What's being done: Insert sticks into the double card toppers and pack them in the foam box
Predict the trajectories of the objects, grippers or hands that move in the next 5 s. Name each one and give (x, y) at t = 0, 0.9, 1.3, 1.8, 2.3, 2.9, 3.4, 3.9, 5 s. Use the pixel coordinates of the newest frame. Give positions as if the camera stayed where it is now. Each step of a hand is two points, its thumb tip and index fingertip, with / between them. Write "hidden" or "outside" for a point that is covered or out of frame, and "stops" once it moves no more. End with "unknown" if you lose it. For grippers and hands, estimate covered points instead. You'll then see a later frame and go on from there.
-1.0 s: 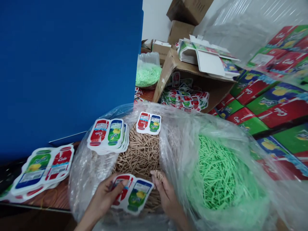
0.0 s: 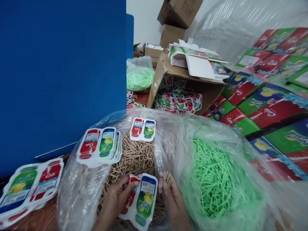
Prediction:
red and green double card topper: (139, 200) (142, 212) (141, 211) (143, 211) (142, 197) (146, 189) (161, 191) (165, 192) (165, 197)
bunch of brown sticks: (167, 178) (152, 178) (154, 178) (150, 174) (145, 187) hidden hidden hidden hidden
left hand: (136, 182)/(134, 189) (143, 198)/(146, 192) (140, 195)/(142, 194) (143, 196)/(145, 195) (138, 185)/(143, 183) (142, 186)/(147, 180) (147, 185)/(151, 165) (164, 183)/(161, 184) (172, 192)/(166, 191)
right hand: (166, 183)/(159, 176) (151, 169)/(147, 172) (153, 173)/(148, 174) (147, 172)/(140, 175) (151, 188)/(154, 164) (148, 194)/(142, 191) (172, 190)/(165, 188) (176, 190)/(176, 179) (211, 176)/(202, 167)

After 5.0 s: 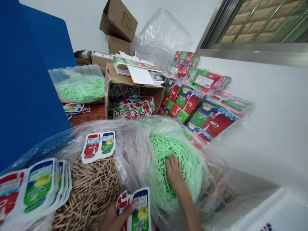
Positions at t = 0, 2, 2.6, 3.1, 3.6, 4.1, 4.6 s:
red and green double card topper: (133, 211) (175, 207) (162, 199) (115, 207) (109, 219) outside (107, 226)
bunch of green sticks: hidden (173, 175) (179, 172) (170, 175) (139, 189) (128, 191) (132, 192)
left hand: (138, 201)/(135, 203) (176, 201)/(171, 201) (161, 185)/(155, 191) (117, 192)/(110, 195) (111, 203)/(106, 216) (105, 215)/(99, 226) (111, 214)/(105, 223)
right hand: (171, 165)/(164, 160) (176, 165)/(173, 165) (173, 169)/(168, 165) (166, 176)/(159, 172) (135, 192)/(127, 192) (122, 196)/(117, 197) (126, 197)/(122, 196)

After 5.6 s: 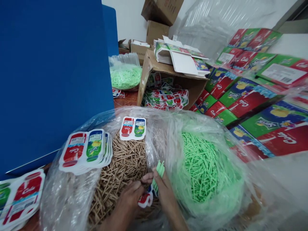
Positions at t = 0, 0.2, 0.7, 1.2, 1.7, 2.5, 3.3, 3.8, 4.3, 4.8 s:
red and green double card topper: (147, 195) (143, 200) (149, 199) (145, 197) (140, 191) (81, 161) (84, 150) stops
red and green double card topper: (133, 128) (133, 128) (133, 128) (133, 128) (133, 128) (133, 128) (133, 128) (133, 128) (129, 127) (127, 128)
bunch of green sticks: (158, 173) (163, 180) (160, 188) hidden hidden hidden hidden hidden hidden hidden
left hand: (144, 193)/(146, 198) (148, 193)/(148, 190) (152, 192)/(149, 196) (148, 196)/(148, 194) (142, 196)/(141, 183) (67, 149)/(73, 148) (125, 125)/(123, 122) (128, 122)/(125, 119) (124, 121)/(122, 118) (124, 120)/(122, 117)
right hand: (155, 169)/(149, 172) (156, 179)/(148, 181) (162, 191)/(158, 178) (158, 198)/(150, 190) (154, 191)/(150, 191) (89, 158)/(91, 157) (124, 181)/(119, 175) (148, 196)/(142, 189) (146, 196)/(140, 191) (152, 196)/(146, 192)

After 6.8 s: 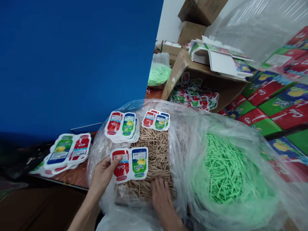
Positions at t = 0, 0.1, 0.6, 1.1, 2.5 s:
red and green double card topper: (130, 164) (130, 165) (136, 195) (157, 181) (155, 185)
bunch of brown sticks: hidden hidden (160, 172) hidden (170, 160)
left hand: (124, 159)/(122, 157) (124, 159)/(121, 156) (136, 172)/(141, 175) (153, 166)/(157, 166) (155, 175)/(154, 175)
right hand: (159, 191)/(150, 182) (160, 191)/(150, 182) (160, 175)/(156, 180) (160, 166)/(155, 169) (170, 155)/(163, 158)

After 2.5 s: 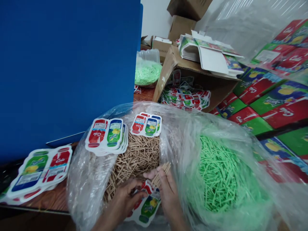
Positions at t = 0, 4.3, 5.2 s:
red and green double card topper: (145, 204) (191, 197) (230, 191)
left hand: (145, 192)/(145, 191) (197, 194)/(189, 195) (237, 193)/(243, 183)
right hand: (161, 169)/(153, 172) (231, 169)/(219, 168) unknown

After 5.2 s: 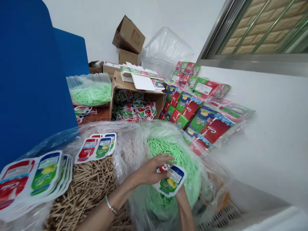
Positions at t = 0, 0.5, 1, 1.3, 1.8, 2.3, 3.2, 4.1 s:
red and green double card topper: (169, 180) (167, 202) (167, 198) (148, 184) (119, 200) (91, 215) (90, 212) (90, 221)
bunch of green sticks: (166, 170) (165, 172) (165, 173) (169, 169) (146, 184) (120, 200) (121, 201) (123, 198)
left hand: (172, 178)/(176, 169) (167, 197)/(167, 198) (168, 193)/(164, 196) (147, 175)/(146, 177) unknown

